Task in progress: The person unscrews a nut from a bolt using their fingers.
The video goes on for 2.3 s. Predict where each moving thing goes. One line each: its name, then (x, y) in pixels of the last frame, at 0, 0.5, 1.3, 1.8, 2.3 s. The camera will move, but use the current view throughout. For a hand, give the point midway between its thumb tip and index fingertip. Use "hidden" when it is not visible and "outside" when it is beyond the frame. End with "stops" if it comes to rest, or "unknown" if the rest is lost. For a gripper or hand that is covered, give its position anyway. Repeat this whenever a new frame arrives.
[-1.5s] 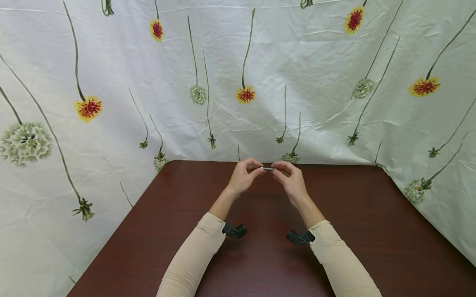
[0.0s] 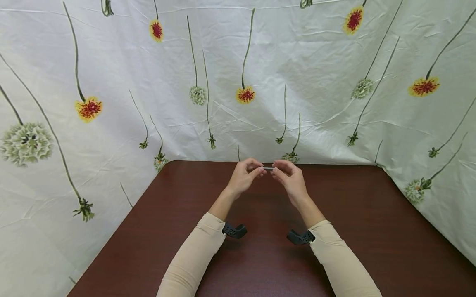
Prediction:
silver metal bolt: (268, 168) (267, 168) (264, 186) (264, 194) (264, 196)
small metal nut: (274, 168) (275, 168) (277, 186) (277, 195) (278, 196)
left hand: (254, 168) (253, 168) (251, 186) (251, 194) (252, 195)
right hand: (264, 166) (264, 168) (267, 186) (266, 194) (267, 196)

